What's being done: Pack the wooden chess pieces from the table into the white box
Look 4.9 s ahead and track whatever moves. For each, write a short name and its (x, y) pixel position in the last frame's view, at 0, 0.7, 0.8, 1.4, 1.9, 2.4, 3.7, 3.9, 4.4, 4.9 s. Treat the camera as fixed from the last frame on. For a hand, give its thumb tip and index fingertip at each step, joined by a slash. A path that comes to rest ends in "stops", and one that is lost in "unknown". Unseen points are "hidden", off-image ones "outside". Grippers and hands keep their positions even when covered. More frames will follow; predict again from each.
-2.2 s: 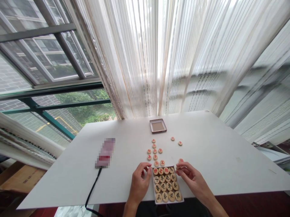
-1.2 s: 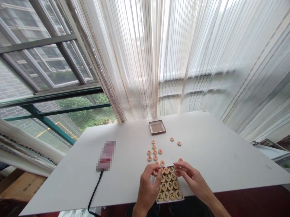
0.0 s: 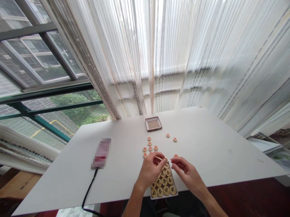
left hand: (167, 159)/(166, 159) (168, 164)/(170, 159) (168, 166)/(171, 160) (168, 167)/(169, 164) (166, 168)/(168, 164) (153, 172)/(153, 164) (154, 170)/(154, 165) (154, 170)/(154, 165) (153, 168)/(153, 164) (140, 155)/(141, 154)
right hand: (173, 165)/(171, 162) (170, 161)/(170, 162) (170, 160)/(170, 162) (174, 165)/(173, 165) (171, 166)/(171, 164) (167, 169)/(165, 164) (168, 167)/(165, 164) (168, 168)/(165, 164) (168, 167)/(167, 167) (175, 167)/(174, 168)

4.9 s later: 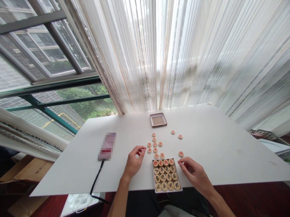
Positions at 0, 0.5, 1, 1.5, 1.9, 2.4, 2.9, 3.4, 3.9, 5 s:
wooden chess piece with red character: (162, 156) (162, 156) (162, 156) (162, 156) (163, 153) (163, 153) (166, 150) (156, 156) (168, 162) (170, 162)
left hand: (145, 150)/(146, 149) (152, 152)/(154, 151) (149, 158)/(158, 155) (160, 154)/(161, 153) (164, 155)/(164, 154) (165, 154)/(165, 154) (166, 153)/(169, 148) (159, 160)/(159, 153) (169, 167)/(170, 158) (171, 167)/(170, 157)
right hand: (181, 164)/(179, 164) (180, 163)/(178, 164) (181, 163)/(178, 164) (181, 163)/(179, 164) (181, 163)/(179, 164) (181, 163)/(179, 164) (181, 163)/(179, 163) (181, 162)/(179, 163) (175, 167)/(173, 162) (174, 167)/(172, 161)

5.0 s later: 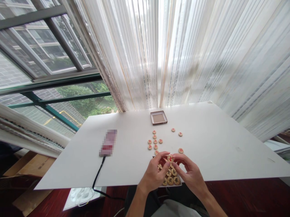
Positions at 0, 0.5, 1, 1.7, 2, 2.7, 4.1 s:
wooden chess piece with red character: (170, 159) (169, 159) (169, 160) (169, 159) (168, 163) (168, 168) (151, 154)
left hand: (171, 163)/(171, 154) (170, 163)/(169, 157) (169, 163)/(169, 157) (169, 164)/(169, 159) (169, 163)/(169, 161) (169, 166)/(169, 166) (152, 158)/(150, 152)
right hand: (174, 163)/(172, 158) (172, 164)/(170, 158) (173, 163)/(170, 158) (171, 163)/(169, 159) (172, 166)/(169, 163) (172, 172)/(168, 167) (181, 159)/(179, 158)

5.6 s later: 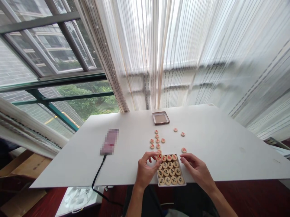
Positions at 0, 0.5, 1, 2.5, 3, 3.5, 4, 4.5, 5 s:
wooden chess piece with red character: (159, 157) (163, 153) (172, 154) (189, 157) (194, 153) (190, 155) (191, 154) (191, 154) (194, 155)
white box of chess pieces: (171, 170) (171, 170) (171, 170) (181, 170) stops
left hand: (161, 160)/(158, 154) (164, 158)/(163, 150) (172, 158)/(172, 154) (181, 192)/(171, 161) (176, 166)/(174, 154) (174, 162)/(173, 154) (176, 161)/(175, 156) (180, 161)/(180, 155) (170, 163)/(171, 159)
right hand: (182, 159)/(180, 158) (183, 157)/(181, 156) (173, 156)/(172, 153) (190, 160)/(186, 153) (191, 155)/(190, 150) (183, 158)/(184, 153) (185, 156)/(185, 153) (187, 156)/(187, 154) (191, 157)/(189, 153)

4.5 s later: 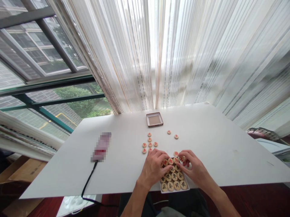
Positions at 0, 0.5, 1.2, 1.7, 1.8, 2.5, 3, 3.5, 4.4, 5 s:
wooden chess piece with red character: (183, 159) (185, 160) (170, 167) (171, 164) (171, 164) (161, 164) (166, 169) (162, 170) stops
left hand: (171, 166)/(171, 159) (161, 168)/(162, 164) (159, 168)/(160, 165) (158, 167)/(159, 167) (157, 168)/(158, 170) (163, 165)/(164, 164) (155, 169)/(158, 166) (157, 171)/(160, 169) (159, 170)/(161, 168) (161, 171)/(162, 166)
right hand: (178, 161)/(178, 158) (182, 162)/(181, 157) (171, 169)/(169, 167) (172, 167)/(169, 161) (171, 167)/(168, 162) (165, 167)/(162, 164) (166, 168)/(167, 169) (164, 167)/(166, 172) (164, 172)/(162, 172) (181, 157)/(173, 152)

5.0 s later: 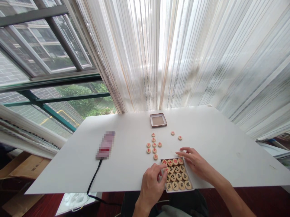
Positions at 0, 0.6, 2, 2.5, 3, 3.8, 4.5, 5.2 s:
wooden chess piece with red character: (180, 153) (187, 155) (166, 159) (168, 164) (167, 161) (168, 164) (168, 163) (170, 164)
left hand: (166, 171)/(167, 167) (165, 169)/(166, 165) (168, 163)/(167, 155) (170, 168)/(170, 160) (168, 165)/(168, 159) (169, 167)/(169, 160) (168, 163)/(167, 163) (171, 168)/(171, 162)
right hand: (185, 158)/(177, 153) (188, 157)/(184, 153) (175, 166)/(172, 162) (170, 165)/(169, 162) (171, 165)/(167, 158) (172, 166)/(169, 161) (171, 167)/(169, 164) (174, 168)/(172, 163)

